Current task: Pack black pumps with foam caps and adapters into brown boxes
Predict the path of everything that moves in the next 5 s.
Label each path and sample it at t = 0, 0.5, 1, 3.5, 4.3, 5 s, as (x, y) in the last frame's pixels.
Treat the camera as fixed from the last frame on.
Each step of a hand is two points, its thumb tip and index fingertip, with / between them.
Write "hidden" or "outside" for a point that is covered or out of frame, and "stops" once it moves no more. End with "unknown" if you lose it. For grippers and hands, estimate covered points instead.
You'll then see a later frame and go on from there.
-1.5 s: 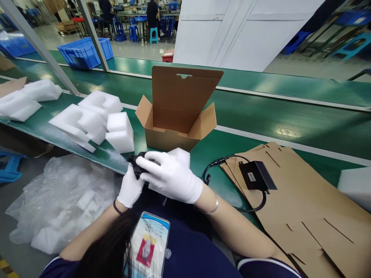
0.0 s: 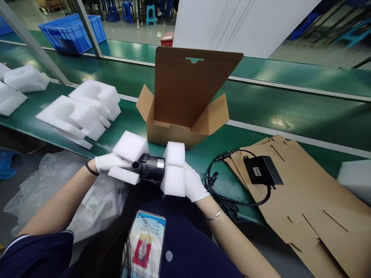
black pump: (150, 168) (161, 164) hidden hidden (163, 171) (165, 174)
white foam cap: (174, 169) (183, 158) (182, 154) (180, 158) (183, 163) (188, 161)
white foam cap: (129, 156) (140, 153) (143, 159) stops
left hand: (136, 160)/(135, 153) (135, 156)/(138, 155) (181, 172)/(195, 183) (208, 161)/(211, 161) unknown
right hand: (170, 168)/(172, 161) (183, 161)/(180, 154) (185, 172)/(188, 168) (190, 210)/(169, 181) (188, 157)/(189, 142) (193, 164)/(193, 165)

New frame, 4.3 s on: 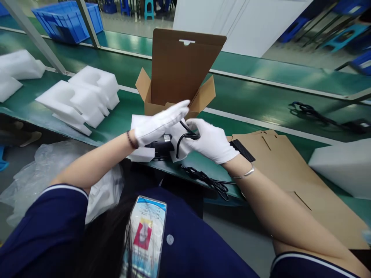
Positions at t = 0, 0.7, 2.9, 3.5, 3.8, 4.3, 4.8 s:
black pump: (161, 147) (163, 146) (185, 95) (187, 93) stops
white foam cap: (179, 141) (182, 136) (200, 90) stops
white foam cap: (141, 139) (142, 141) (168, 89) stops
black power adapter with cable: (242, 152) (242, 152) (242, 152) (194, 143) (199, 155) (223, 143) (251, 64)
right hand: (184, 137)/(184, 125) (188, 139)/(188, 142) (198, 97)/(202, 89) (198, 168)/(195, 167) (203, 160)/(202, 143) (214, 146)/(216, 134) (241, 83)/(256, 65)

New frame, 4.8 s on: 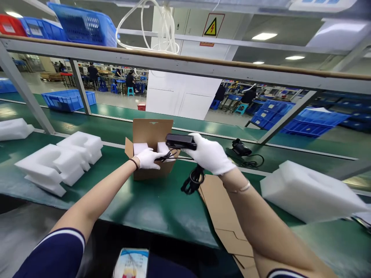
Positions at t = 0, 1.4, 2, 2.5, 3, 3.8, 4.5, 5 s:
black power adapter with cable: (181, 141) (172, 172) (167, 171) (162, 172) (155, 165) (157, 172) (158, 168) (155, 167)
brown cardboard box: (152, 162) (152, 162) (152, 162) (152, 162) (152, 176) (148, 174) stops
left hand: (159, 170)/(168, 156) (169, 175)/(165, 179) (161, 176)/(172, 165) (153, 178)/(156, 169) (161, 158)/(156, 153) (150, 174)/(154, 170) (156, 178)/(158, 161) (152, 168)/(157, 157)
right hand: (182, 148)/(187, 139) (157, 165)/(155, 166) (183, 171)/(185, 166) (175, 157)/(176, 156) (172, 166)/(174, 162) (168, 143)/(161, 141) (163, 142)/(158, 145) (156, 158)/(157, 161)

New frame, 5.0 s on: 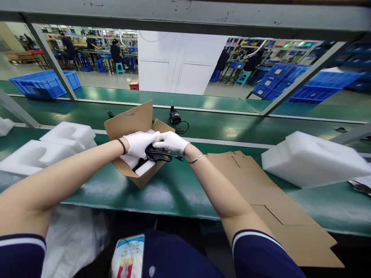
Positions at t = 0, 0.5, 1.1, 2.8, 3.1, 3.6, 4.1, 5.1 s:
black power adapter with cable: (155, 153) (154, 148) (152, 146) (144, 145) (146, 146) (144, 147) (146, 146) (137, 146)
brown cardboard box: (144, 163) (144, 162) (136, 156) (136, 156) (136, 156) (136, 156) (136, 156) (137, 150)
left hand: (151, 156)/(157, 142) (149, 146)/(155, 142) (147, 143)/(158, 138) (145, 149)/(149, 138) (144, 151)/(144, 141) (144, 152)/(144, 144) (144, 152)/(142, 146) (130, 140)/(128, 140)
right hand: (155, 144)/(157, 147) (170, 156)/(173, 158) (158, 145)/(160, 147) (146, 151)/(150, 150) (154, 148)/(152, 139) (144, 139)/(143, 138) (147, 138)/(148, 135) (143, 151)/(147, 147)

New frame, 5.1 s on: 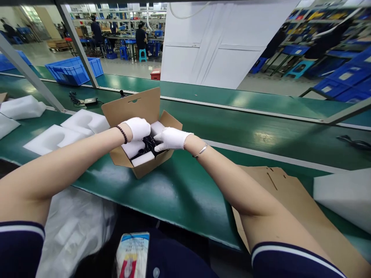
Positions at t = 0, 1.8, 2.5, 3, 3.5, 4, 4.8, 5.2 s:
black power adapter with cable: (150, 144) (159, 144) (167, 149) hidden hidden hidden hidden hidden
brown cardboard box: (147, 154) (160, 157) (162, 154) (163, 161) (150, 159) (148, 164) (156, 159) (159, 154)
right hand: (155, 150)/(160, 146) (167, 160)/(161, 142) (171, 134)/(170, 122) (191, 143)/(180, 140) (177, 153)/(179, 139) (179, 153)/(178, 140) (181, 158)/(177, 153) (170, 161)/(175, 154)

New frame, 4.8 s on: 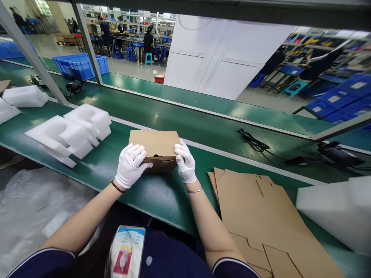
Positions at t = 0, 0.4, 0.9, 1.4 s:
brown cardboard box: (155, 152) (156, 150) (156, 149) (158, 140)
left hand: (151, 162)/(148, 156) (150, 156)/(150, 152) (149, 151)/(145, 159) (152, 144)/(151, 142)
right hand: (177, 158)/(174, 153) (167, 160)/(172, 154) (161, 154)/(161, 163) (156, 145)/(158, 144)

